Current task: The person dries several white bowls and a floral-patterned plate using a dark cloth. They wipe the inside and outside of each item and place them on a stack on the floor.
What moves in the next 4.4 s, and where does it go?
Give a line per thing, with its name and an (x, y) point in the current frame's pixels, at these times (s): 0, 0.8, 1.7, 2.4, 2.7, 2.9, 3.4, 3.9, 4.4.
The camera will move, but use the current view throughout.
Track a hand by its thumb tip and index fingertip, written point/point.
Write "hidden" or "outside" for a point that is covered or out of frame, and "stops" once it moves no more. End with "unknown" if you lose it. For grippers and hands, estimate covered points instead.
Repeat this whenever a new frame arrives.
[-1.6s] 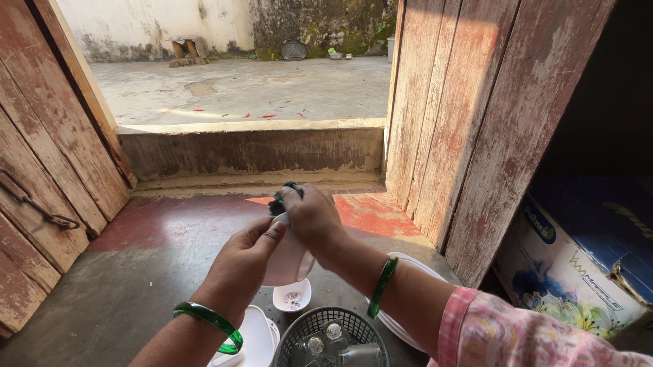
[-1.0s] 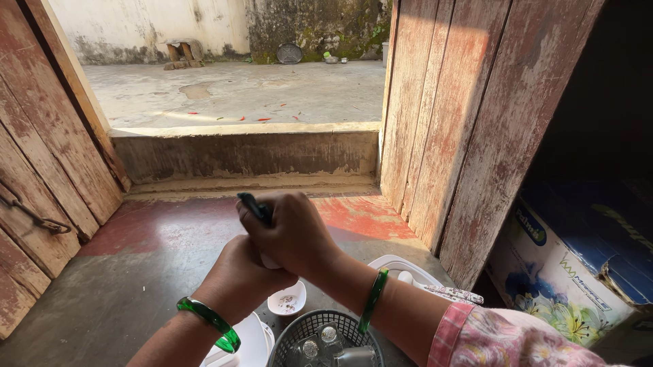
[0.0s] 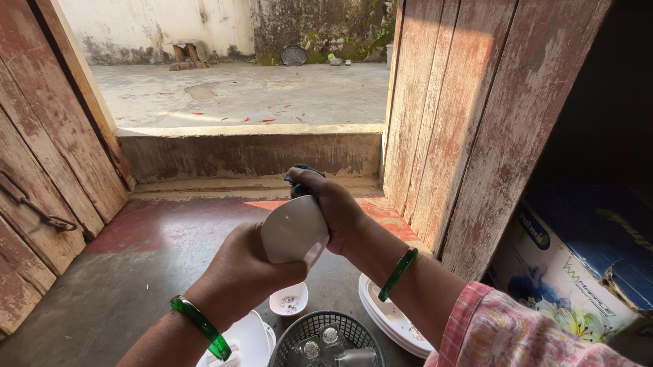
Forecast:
small white square bowl: (295, 232) (295, 235) (294, 244) (277, 212) (271, 200) (262, 214) (275, 222) (283, 231) (268, 213)
dark cloth: (300, 181) (303, 187) (291, 181) (307, 254) (304, 221) (287, 214) (297, 210) (302, 198) (286, 179)
left hand: (303, 270)/(302, 257) (306, 270)/(308, 251) (307, 278)/(304, 260) (291, 230)/(286, 209) (299, 214)/(292, 210) (277, 209)/(289, 215) (272, 203)/(287, 209) (282, 208)/(294, 217) (266, 187)/(279, 200)
right hand: (291, 170)/(292, 186) (298, 171)/(301, 186) (279, 171)/(281, 193) (308, 199)/(282, 209) (315, 189)/(290, 200) (301, 175)/(270, 192) (307, 176)/(282, 186) (314, 171)/(299, 167) (302, 152)/(283, 157)

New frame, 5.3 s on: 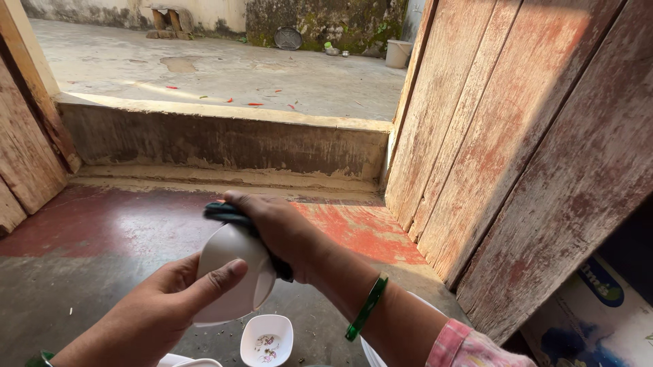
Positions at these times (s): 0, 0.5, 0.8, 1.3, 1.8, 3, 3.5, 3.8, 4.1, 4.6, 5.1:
small white square bowl: (235, 273) outside hidden hidden hidden outside outside (140, 348) (55, 316) (153, 336) (223, 355)
dark cloth: (240, 222) outside hidden hidden hidden (166, 280) (330, 298) (272, 289) (188, 343) (235, 317) (287, 304)
left hand: (229, 270)/(237, 272) outside unknown

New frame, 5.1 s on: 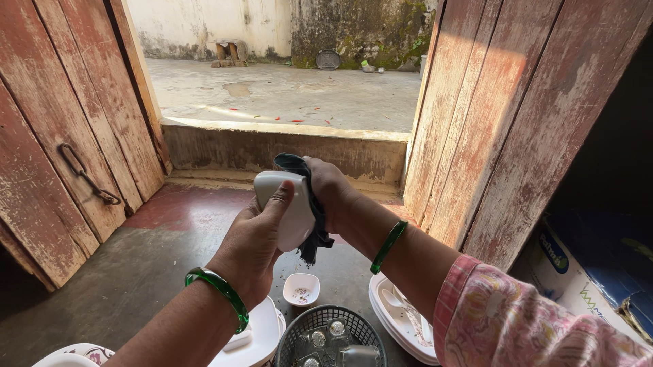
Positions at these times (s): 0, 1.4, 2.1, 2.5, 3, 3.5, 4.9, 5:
small white square bowl: (286, 208) (226, 205) (238, 234) (246, 230) (231, 242) (218, 268) outside outside
dark cloth: (311, 209) (239, 191) (245, 230) (252, 231) (259, 246) (263, 247) outside outside
left hand: (285, 185)/(295, 197) (193, 164)/(244, 178) (230, 184)/(269, 206) (245, 177)/(275, 199) (207, 199)/(231, 210) (189, 226)/(204, 243) outside outside
right hand: (305, 155)/(278, 173) (234, 155)/(223, 137) (259, 265)/(238, 254) (252, 242)/(250, 212) (226, 196)/(218, 214) (237, 221)/(241, 229) outside outside

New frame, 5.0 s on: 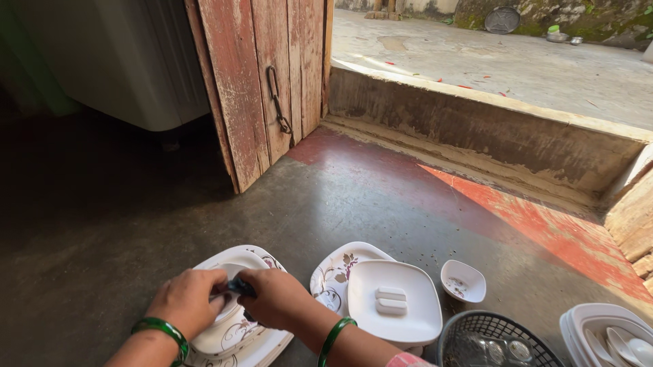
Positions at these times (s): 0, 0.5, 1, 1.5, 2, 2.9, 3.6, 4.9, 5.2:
small white square bowl: (225, 296) (208, 286) (205, 293) (205, 293) (205, 293) (205, 293) hidden hidden hidden
small white square bowl: (463, 281) (463, 281) (463, 281) (463, 281) (463, 281) (463, 281) (463, 281) (468, 216) (477, 206)
dark cloth: (241, 288) (236, 307) (237, 319) (278, 282) (452, 259) (500, 246) (457, 282) (513, 255) (554, 241)
left hand: (225, 296)/(226, 292) (217, 305)/(219, 309) (217, 319)/(218, 320) (263, 278)/(267, 272) (402, 253)/(411, 242) (444, 243)/(462, 235) (432, 261)/(444, 242) (444, 208)/(422, 196) (452, 187)/(448, 199)
right hand: (241, 302)/(243, 294) (241, 321)/(234, 306) (245, 331)/(236, 302) (292, 291)/(273, 264) (483, 264)/(433, 241) (526, 250)/(495, 244) (468, 289)/(455, 281) (461, 244)/(460, 239) (480, 246)/(484, 237)

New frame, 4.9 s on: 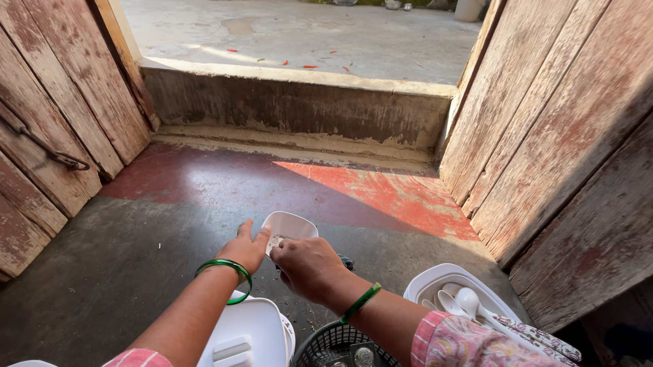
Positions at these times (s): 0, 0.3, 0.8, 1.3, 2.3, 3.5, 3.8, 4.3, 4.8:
small white square bowl: (289, 232) (273, 233) (305, 273) (300, 290) (319, 356) (303, 280) (337, 249) (312, 353) (337, 246)
dark cloth: (345, 263) (354, 257) (320, 201) (325, 276) (344, 293) (335, 293) (373, 306) (345, 294) (357, 283)
left hand: (269, 225)/(248, 214) (246, 212)/(257, 221) (277, 215)/(290, 231) (296, 200)/(308, 203) (322, 240)/(322, 237) (300, 211)/(297, 199) (302, 211)/(297, 200) (353, 264)/(340, 251) (322, 213)/(319, 205)
right hand: (287, 270)/(285, 263) (272, 293)/(275, 279) (325, 205)/(342, 186) (316, 310)/(313, 268) (342, 355)/outside (339, 350)/(294, 307) outside/(283, 315) (355, 324)/(305, 322) (340, 349)/(291, 304)

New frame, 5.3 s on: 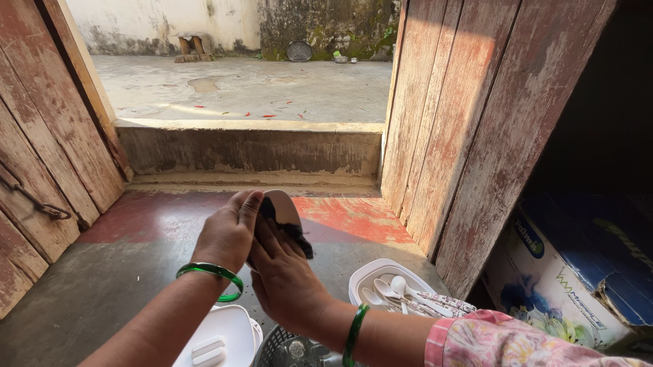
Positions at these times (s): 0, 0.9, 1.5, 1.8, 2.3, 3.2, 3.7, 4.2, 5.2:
small white square bowl: (278, 216) (276, 215) (264, 230) (277, 226) (249, 240) (267, 247) (284, 239) (287, 232) (296, 216)
dark cloth: (286, 231) (282, 237) (282, 229) (279, 242) (261, 223) (274, 200) (299, 214) (240, 200) (309, 189)
left hand: (258, 193)/(258, 196) (264, 191)/(260, 194) (262, 199)/(261, 203) (252, 195)/(259, 202) (232, 193)/(258, 218) (248, 202)/(258, 216) (269, 196)/(281, 203) (304, 254)/(290, 239) (309, 248)/(305, 233)
right hand: (255, 272)/(243, 227) (252, 287)/(233, 234) (281, 270)/(245, 247) (245, 281)/(237, 241) (249, 258)/(242, 238) (279, 190)/(273, 199) (289, 184)/(279, 203) (252, 183)/(258, 193) (299, 168)/(296, 181)

